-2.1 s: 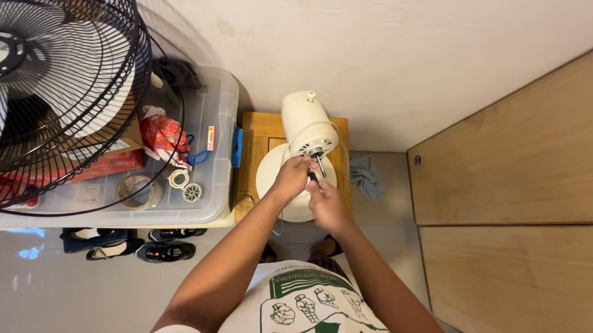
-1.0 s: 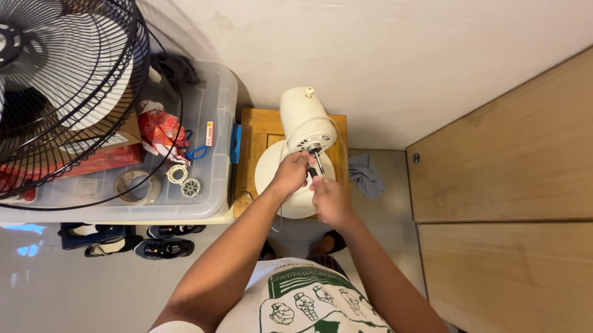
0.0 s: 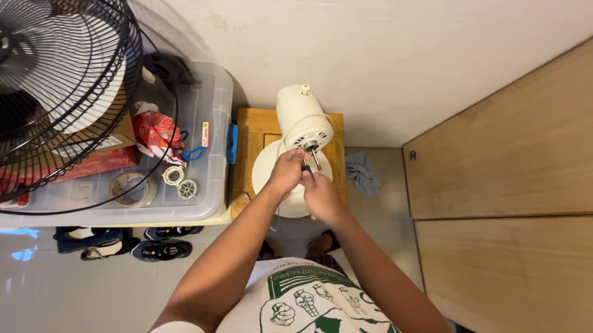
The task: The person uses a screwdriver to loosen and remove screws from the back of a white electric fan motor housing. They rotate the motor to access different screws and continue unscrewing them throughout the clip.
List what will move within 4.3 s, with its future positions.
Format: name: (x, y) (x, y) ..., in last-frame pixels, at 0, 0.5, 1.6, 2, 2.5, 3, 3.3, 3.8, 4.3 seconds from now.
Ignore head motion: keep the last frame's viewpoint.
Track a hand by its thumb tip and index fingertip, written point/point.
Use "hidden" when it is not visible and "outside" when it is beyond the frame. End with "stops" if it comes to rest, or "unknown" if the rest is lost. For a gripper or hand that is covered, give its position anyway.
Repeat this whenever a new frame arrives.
left hand: (300, 151)/(309, 160) (302, 150)/(310, 160) (312, 153)/(308, 169) (298, 127)/(279, 133) (322, 124)/(272, 99) (322, 120)/(281, 117) (321, 120)/(281, 119) (322, 122)/(269, 97) (320, 123)/(271, 96)
right hand: (308, 171)/(304, 186) (321, 168)/(312, 178) (318, 172)/(312, 181) (310, 179)/(304, 183) (306, 175)/(298, 188) stops

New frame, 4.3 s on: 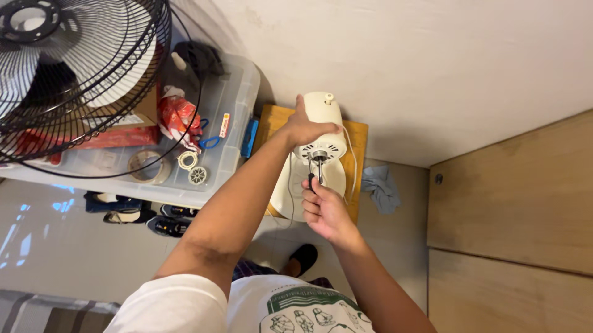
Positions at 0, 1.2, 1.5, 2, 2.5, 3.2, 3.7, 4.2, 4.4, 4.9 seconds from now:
left hand: (336, 130)/(293, 95) (293, 157)/(286, 164) (318, 170)/(314, 182) (317, 166)/(315, 178) (313, 167)/(315, 176) (315, 171)/(309, 183) (317, 171)/(312, 183) (311, 170)/(317, 178) (315, 171)/(317, 178) (315, 168)/(315, 180)
right hand: (317, 179)/(308, 188) (315, 184)/(301, 184) (311, 184)/(305, 188) (317, 201)/(307, 205) (317, 201)/(308, 207) (317, 201)/(313, 208) (316, 199)/(311, 205) (316, 200)/(306, 203) stops

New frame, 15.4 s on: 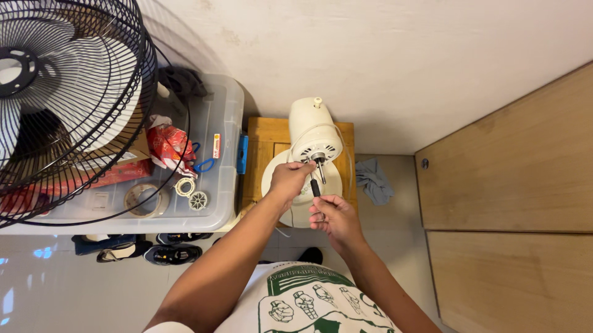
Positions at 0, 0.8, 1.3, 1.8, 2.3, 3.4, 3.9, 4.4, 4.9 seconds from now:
right hand: (318, 199)/(316, 200) (321, 201)/(310, 204) (317, 202)/(313, 203) (319, 203)/(311, 206) (316, 202)/(313, 204) (318, 187)/(308, 192) stops

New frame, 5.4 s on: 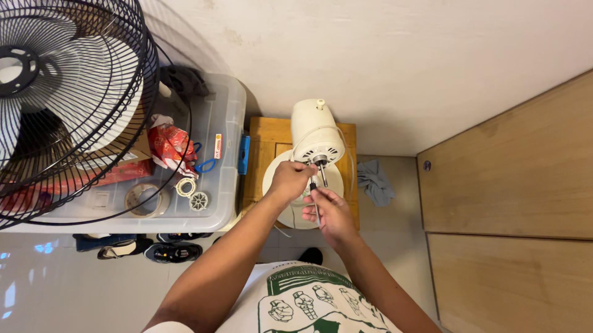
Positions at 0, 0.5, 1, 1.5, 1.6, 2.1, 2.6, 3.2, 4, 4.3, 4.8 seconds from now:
screwdriver with black grip: (313, 190) (312, 190) (313, 189) (312, 189) (314, 190) (312, 190) (313, 190) (315, 192) (309, 202) (300, 203) (281, 202)
small metal screw: hidden hidden hidden hidden hidden hidden (312, 163) (310, 162) (293, 167) (252, 176) (192, 189)
left hand: (314, 168)/(312, 177) (312, 164)/(315, 171) (309, 158)/(313, 170) (310, 158)/(313, 170) (309, 158)/(312, 169) (310, 158)/(312, 170) (310, 159)/(312, 170) (307, 162)/(312, 172) (291, 169)/(295, 176) (229, 190)/(231, 194) (188, 187)/(188, 193)
right hand: (316, 192)/(312, 191) (314, 194)/(311, 194) (318, 191)/(312, 192) (317, 189)/(307, 189) (320, 187)/(306, 188) (315, 188)/(307, 187) (314, 189)/(312, 187) (319, 187)/(309, 189) (312, 196)/(302, 199) (303, 196)/(294, 200) (283, 195)/(274, 200)

